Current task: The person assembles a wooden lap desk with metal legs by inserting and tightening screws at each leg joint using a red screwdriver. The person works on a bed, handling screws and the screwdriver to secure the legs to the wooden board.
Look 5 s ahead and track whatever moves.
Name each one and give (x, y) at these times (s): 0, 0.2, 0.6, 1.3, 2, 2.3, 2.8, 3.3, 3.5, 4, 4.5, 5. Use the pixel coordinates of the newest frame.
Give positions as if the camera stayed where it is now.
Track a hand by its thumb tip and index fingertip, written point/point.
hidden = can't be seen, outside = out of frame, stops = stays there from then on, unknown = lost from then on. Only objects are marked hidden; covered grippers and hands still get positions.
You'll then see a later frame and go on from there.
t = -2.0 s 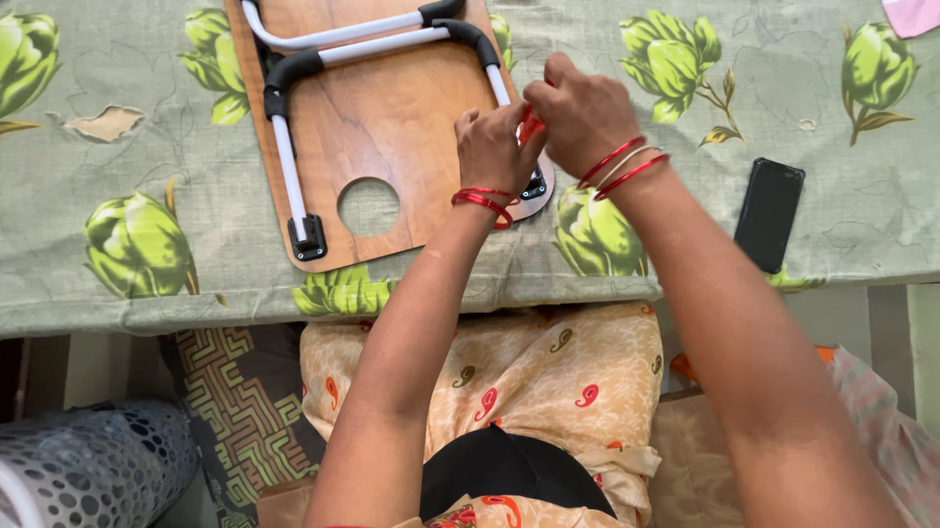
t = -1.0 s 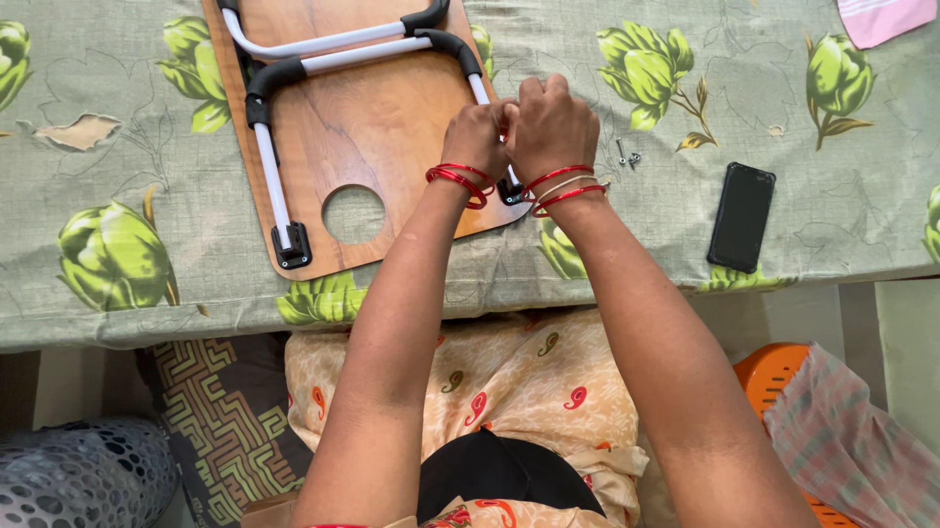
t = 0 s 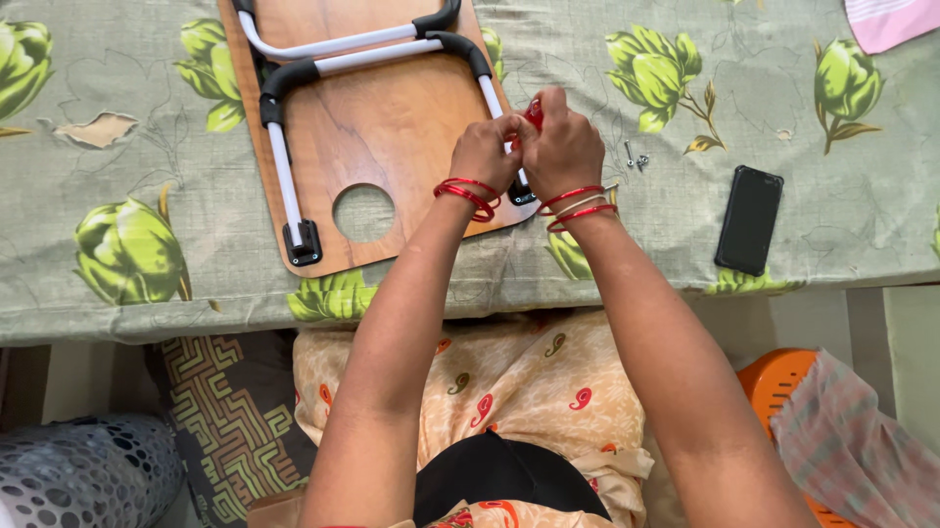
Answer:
red screwdriver: (530, 120) (537, 122) (557, 102) (711, 172) (704, 183) (718, 181) (723, 178) (739, 189) (742, 190) (725, 186) (662, 184) (633, 181)
small dark screw: (640, 161) (640, 161) (640, 161) (640, 161) (640, 161) (640, 161) (616, 145) (630, 149) (633, 149) (605, 149) (538, 155) (518, 161)
left hand: (522, 140)/(530, 128) (526, 138)/(532, 105) (557, 126)/(557, 94) (586, 185)/(589, 159) (585, 200)/(581, 171) (580, 189)/(577, 163) (597, 171)/(582, 139) (609, 159)/(603, 159) (611, 156)/(600, 137) (602, 146)/(604, 143) (522, 148)/(529, 155) (509, 151)/(514, 164)
right hand: (518, 117)/(542, 109) (508, 126)/(537, 118) (531, 101)/(562, 95) (721, 168)/(731, 177) (710, 176)/(718, 187) (729, 174)/(735, 184) (758, 174)/(759, 177) (777, 188)/(773, 195) (782, 190)/(777, 198) (762, 187)/(756, 190) (699, 184)/(697, 186) (669, 178)/(670, 182)

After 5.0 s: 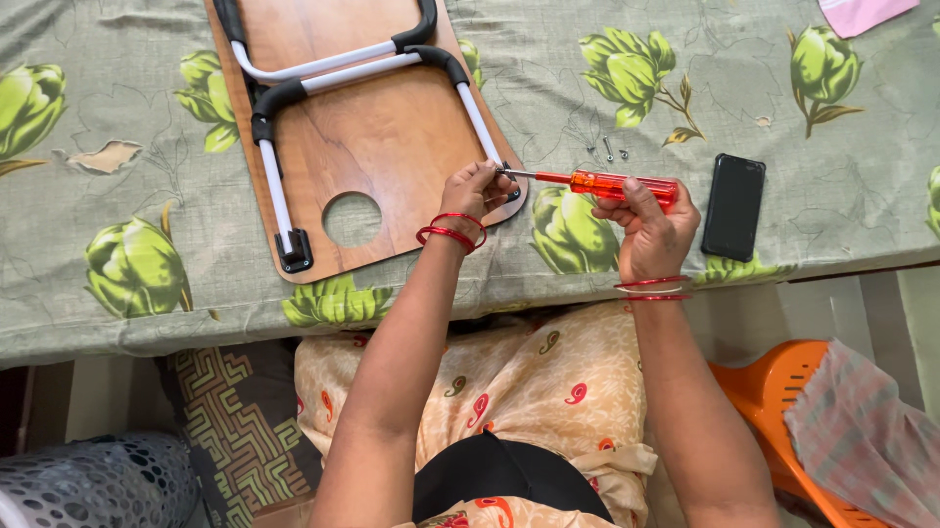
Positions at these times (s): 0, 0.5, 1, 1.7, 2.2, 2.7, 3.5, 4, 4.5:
red screwdriver: (602, 183) (596, 186) (594, 188) (572, 190) (594, 171) (607, 168) (555, 172) (550, 171) (528, 172)
wooden lap desk with metal legs: (366, 122) (366, 122) (366, 122) (366, 122) (362, 124) (363, 129) (360, 141) stops
small dark screw: (499, 170) (495, 174) (498, 177) (486, 165) (509, 157) (522, 163) (501, 210) stops
left hand: (490, 161)/(497, 173) (488, 165)/(495, 177) (491, 168)/(496, 177) (478, 157)/(487, 164) (514, 195)/(493, 158) (523, 211)/(510, 162) (496, 253)/(473, 179) (494, 251)/(478, 182) (495, 250)/(484, 186)
right hand: (635, 178)/(638, 182) (629, 178)/(633, 182) (626, 180)/(632, 182) (593, 193)/(602, 188) (612, 173)/(640, 156) (624, 166)/(652, 146) (551, 171)/(570, 125) (537, 174)/(555, 124) (514, 178)/(521, 129)

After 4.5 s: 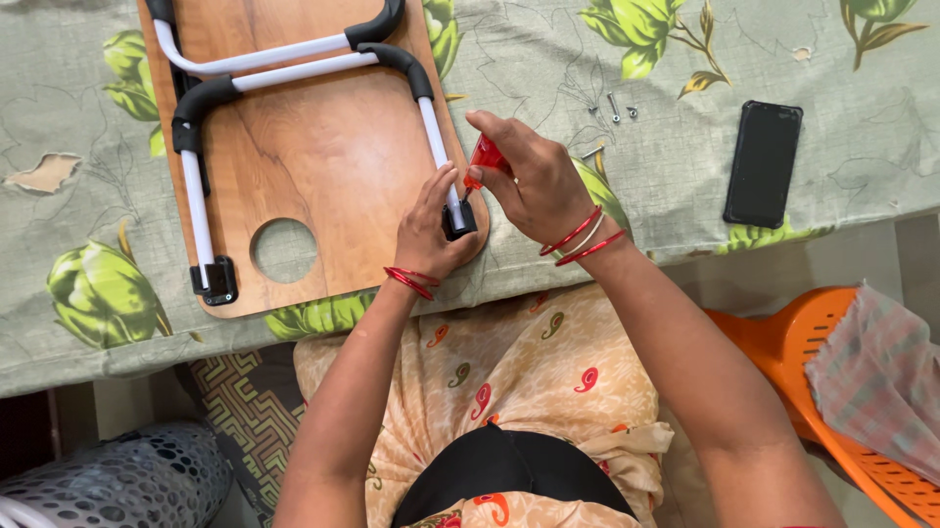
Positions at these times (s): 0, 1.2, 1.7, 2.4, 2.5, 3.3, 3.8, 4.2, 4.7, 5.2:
red screwdriver: (485, 161) (461, 147) (459, 156) (472, 156) (469, 156) (462, 155) (464, 157) (471, 156) (471, 153) (459, 162)
left hand: (473, 238)/(454, 169) (476, 163)/(465, 146) (471, 163)/(466, 147) (486, 168)/(479, 141) (483, 165)/(476, 145) (482, 165)/(470, 139) (475, 149)/(465, 143) (493, 160)/(475, 142) (487, 164)/(477, 149) (475, 148)/(462, 152)
right hand: (469, 169)/(471, 112) (473, 150)/(454, 125) (460, 146)/(449, 122) (476, 152)/(466, 125) (476, 145)/(483, 121) (458, 151)/(475, 136) (449, 137)/(477, 129) (477, 141)/(475, 125) (480, 154)/(466, 142) (442, 135)/(472, 125)

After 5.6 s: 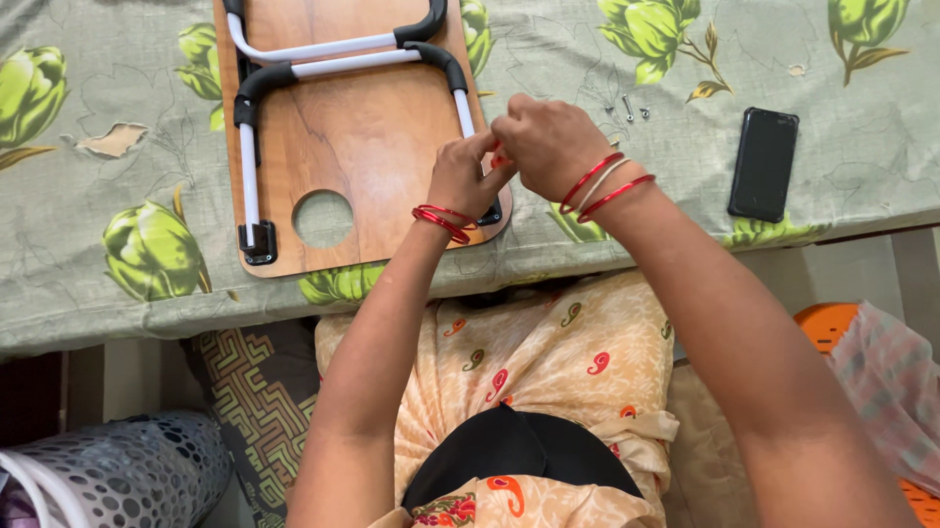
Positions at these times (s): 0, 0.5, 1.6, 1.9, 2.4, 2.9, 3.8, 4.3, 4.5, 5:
red screwdriver: (499, 157) (486, 156) (492, 150) (490, 153) (491, 156) (492, 149) (494, 136) (518, 123) (569, 157) (662, 140)
left hand: (514, 165)/(507, 150) (498, 151)/(490, 146) (510, 156)/(495, 144) (506, 159)/(489, 152) (505, 154)/(493, 150) (497, 156)/(495, 151) (494, 165)/(500, 136) (522, 146)/(516, 100) (536, 173)/(523, 134) (564, 188)/(561, 158)
right hand: (510, 149)/(512, 144) (481, 129)/(499, 129) (507, 144)/(496, 141) (501, 148)/(490, 137) (488, 139)/(490, 124) (495, 118)/(490, 109) (484, 144)/(494, 108) (509, 111)/(523, 80) (568, 150)/(591, 135) (667, 144)/(688, 133)

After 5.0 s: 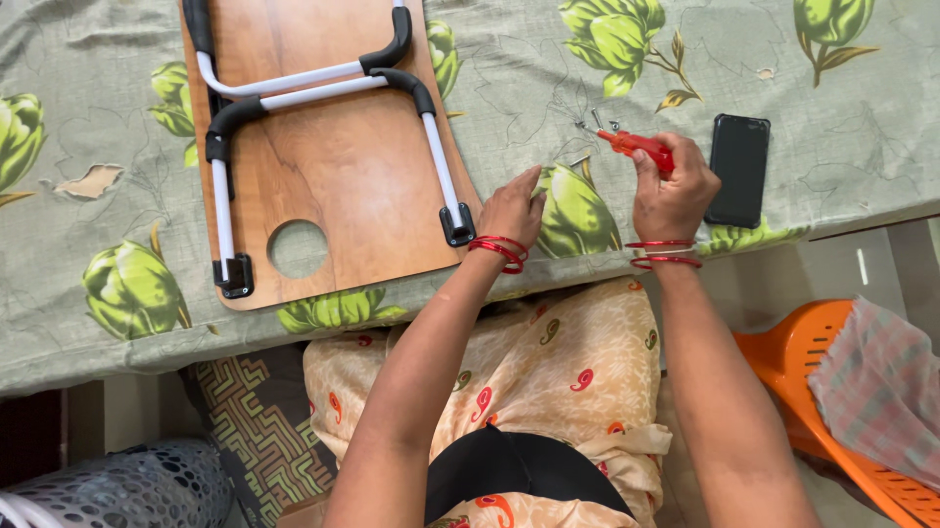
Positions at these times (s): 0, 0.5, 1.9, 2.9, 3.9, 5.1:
red screwdriver: (632, 145) (630, 140) (448, 174) (406, 182) (312, 187) (204, 222)
wooden lap desk with metal legs: (326, 142) (326, 142) (326, 142) (326, 142) (301, 150) (308, 140)
small dark screw: (579, 125) (566, 123) (365, 198) (335, 209) (230, 244) (185, 260)
left hand: (542, 195)/(538, 165) (530, 188)/(526, 161) (379, 186)/(382, 177) (357, 193)/(362, 185) (237, 228)/(249, 223) (252, 248)/(250, 241)
right hand: (637, 148)/(657, 138) (633, 138)/(657, 129) (477, 155)/(488, 134) (428, 161)/(442, 143) (324, 170)/(327, 135) (200, 228)/(176, 195)

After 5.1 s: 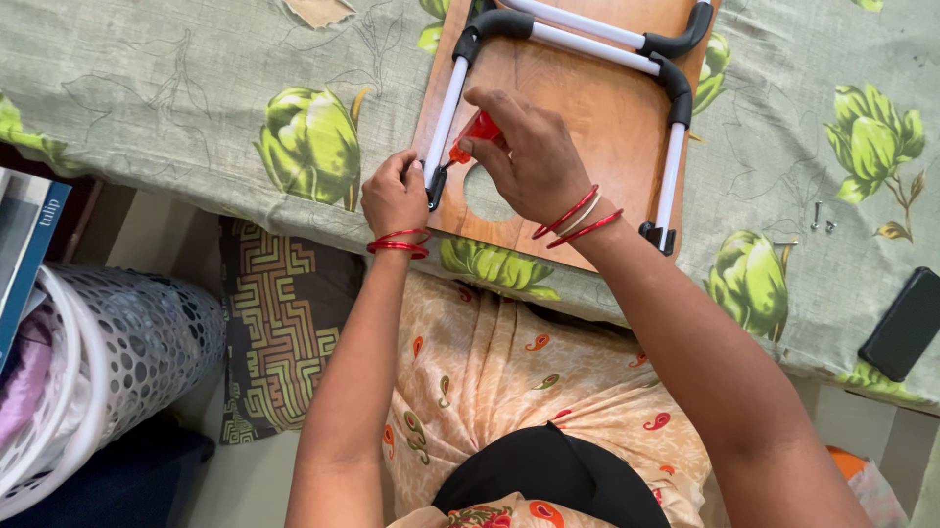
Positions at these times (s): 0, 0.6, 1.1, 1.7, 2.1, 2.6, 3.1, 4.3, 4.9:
red screwdriver: (473, 138) (485, 136) (473, 148) (465, 153) (468, 157) (463, 152) (465, 152) hidden hidden
wooden lap desk with metal legs: (562, 100) (579, 96) (587, 99) stops
left hand: (415, 162)/(412, 152) (446, 156)/(445, 124) (480, 153)/(471, 122) (485, 158)/(470, 137) (480, 157)/(474, 130) (485, 156)/(471, 129) (486, 153)/(472, 127) (466, 134)/(453, 130) (464, 139)/(451, 131)
right hand: (463, 141)/(468, 95) (469, 141)/(504, 127) (485, 145)/(470, 126) (470, 129)/(477, 112) (470, 137)/(478, 112) (468, 134)/(484, 121) (463, 130)/(480, 122) (443, 116)/(453, 102) (433, 124)/(449, 112)

